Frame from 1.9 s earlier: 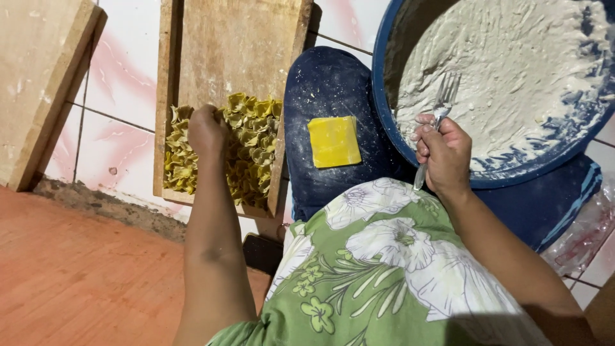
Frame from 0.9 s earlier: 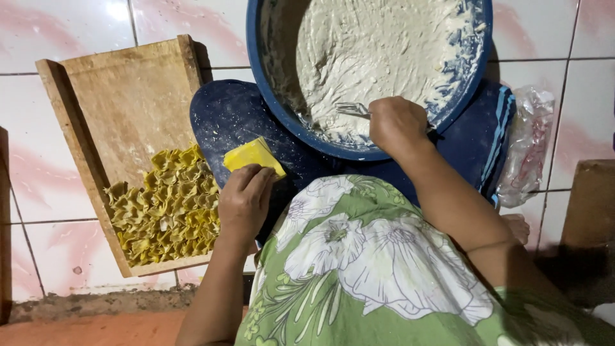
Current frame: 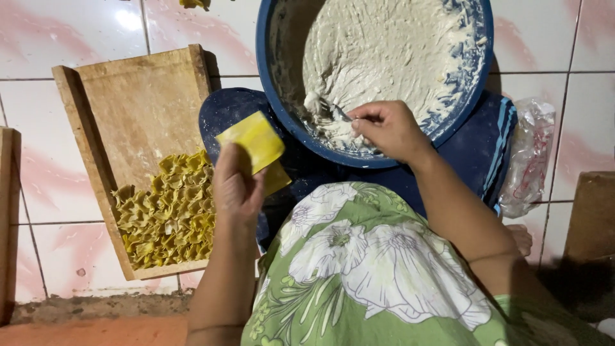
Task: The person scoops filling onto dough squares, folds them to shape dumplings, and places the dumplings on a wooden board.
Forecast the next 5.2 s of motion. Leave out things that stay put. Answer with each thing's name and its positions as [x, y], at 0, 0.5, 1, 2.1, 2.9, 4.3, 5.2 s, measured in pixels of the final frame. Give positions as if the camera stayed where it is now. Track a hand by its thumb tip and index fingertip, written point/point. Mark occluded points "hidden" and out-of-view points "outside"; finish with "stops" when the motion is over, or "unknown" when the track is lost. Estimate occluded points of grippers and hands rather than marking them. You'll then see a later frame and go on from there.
metal fork: [338, 112] [312, 134] [328, 115] [339, 117] [304, 134] [326, 144] [323, 159]
yellow dough square: [251, 141] [284, 133] [253, 129] [254, 134] [266, 134] [298, 159] [305, 161]
left hand: [230, 157]/[235, 146] [255, 131]/[273, 124] [223, 131]/[238, 122] [223, 135]/[242, 133] [239, 131]/[259, 120] [279, 136]/[313, 136] [310, 161]/[310, 147]
right hand: [355, 125]/[347, 116] [331, 136]/[322, 129] [348, 126]/[338, 121] [355, 122]/[353, 128] [325, 141]/[314, 134] [316, 149]/[318, 144] [313, 155]/[309, 151]

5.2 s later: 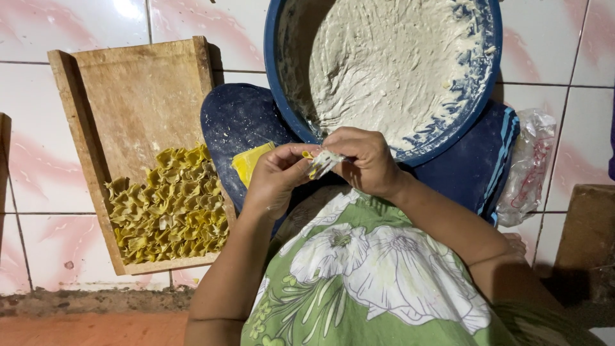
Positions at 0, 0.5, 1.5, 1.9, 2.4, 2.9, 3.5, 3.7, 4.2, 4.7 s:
metal fork: [330, 160] [324, 156] [341, 128] [327, 125] [313, 131] [342, 122] [346, 113] [345, 114] [356, 105] [362, 115]
yellow dough square: [310, 161] [316, 163] [317, 152] [321, 140] [313, 149] [243, 153] [120, 172] [132, 176] [141, 177] [141, 177]
left hand: [314, 161]/[315, 147] [313, 159]/[314, 146] [308, 156]/[307, 144] [311, 155]/[312, 136] [312, 155]/[311, 139] [265, 153]/[251, 147] [133, 171]/[128, 170] [141, 176]/[135, 177] [154, 170]/[140, 164] [282, 184]/[276, 177]
right hand: [320, 156]/[315, 151] [319, 149]/[315, 146] [325, 141]/[322, 144] [318, 150]/[322, 139] [325, 147]/[320, 143] [329, 132]/[324, 129] [336, 128]/[332, 127] [335, 129]/[332, 128] [350, 126]/[347, 121] [375, 123]/[371, 123]

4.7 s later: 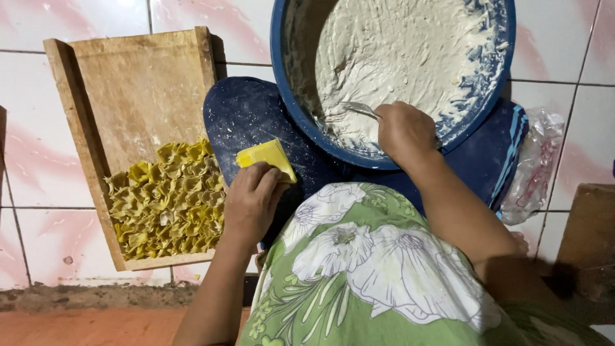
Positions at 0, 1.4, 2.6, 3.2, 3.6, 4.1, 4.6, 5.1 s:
metal fork: [367, 111] [340, 116] [325, 121] [351, 127] [344, 131] [341, 136] [315, 133] [336, 128]
yellow dough square: [266, 160] [259, 143] [275, 116] [252, 127] [258, 126] [257, 127] [282, 129] [253, 119]
left hand: [286, 181]/[280, 174] [243, 147]/[245, 147] [246, 114]/[263, 110] [223, 128]/[237, 120] [231, 128]/[243, 121] [229, 129]/[243, 122] [253, 125]/[271, 111] [223, 119]/[244, 103]
right hand: [380, 120]/[376, 119] [355, 128]/[350, 123] [347, 128]/[338, 120] [362, 135]/[358, 137] [356, 134]/[351, 133] [357, 138]/[349, 136] [334, 142]/[323, 133] [343, 134]/[341, 126]

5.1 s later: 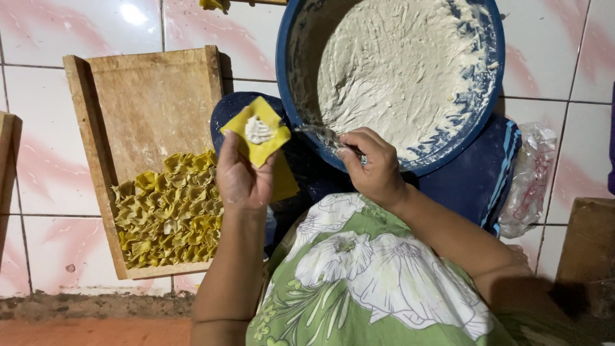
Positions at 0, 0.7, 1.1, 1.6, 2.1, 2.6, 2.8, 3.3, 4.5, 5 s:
metal fork: [334, 140] [332, 155] [331, 157] [330, 162] [344, 149] [338, 165] [336, 159] [331, 154] [353, 146] [336, 148]
yellow dough square: [257, 131] [313, 156] [316, 168] [315, 177] [320, 164] [320, 169] [320, 171] [319, 172] [329, 165] [337, 167]
left hand: [228, 131]/[248, 116] [293, 150]/[311, 145] [306, 150]/[331, 164] [305, 142]/[336, 159] [310, 168]/[319, 152] [325, 163]/[323, 154] [323, 164]/[322, 156] [321, 166]/[322, 152] [324, 167]/[322, 155] [332, 170]/[338, 152]
right hand: [341, 146]/[339, 138] [333, 150]/[333, 148] [333, 157]/[328, 148] [331, 160]/[330, 152] [329, 156]/[335, 152] [330, 160]/[329, 156] [330, 160]/[328, 154] [331, 157]/[333, 154] [332, 164]/[341, 168] [336, 160]/[344, 165]

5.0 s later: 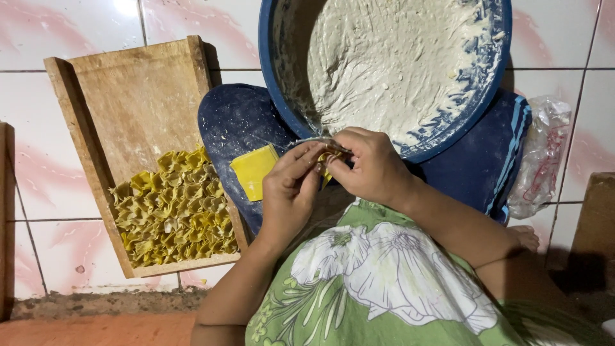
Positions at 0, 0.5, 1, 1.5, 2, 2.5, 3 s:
metal fork: [325, 141] [345, 132] [334, 136] [336, 128] [341, 125] [339, 128] [359, 115]
yellow dough square: [327, 162] [303, 151] [310, 156] [303, 148] [316, 164] [285, 165] [143, 169]
left hand: [321, 166]/[326, 146] [303, 154]/[301, 139] [311, 158]/[309, 147] [299, 150]/[292, 125] [318, 167]/[320, 147] [284, 170]/[287, 162] [146, 172]/[144, 165]
right hand: [326, 154]/[335, 159] [335, 154]/[336, 149] [322, 149]/[329, 151] [316, 151]/[317, 134] [326, 141]/[329, 141] [330, 142]/[333, 149] [352, 131]/[349, 132]

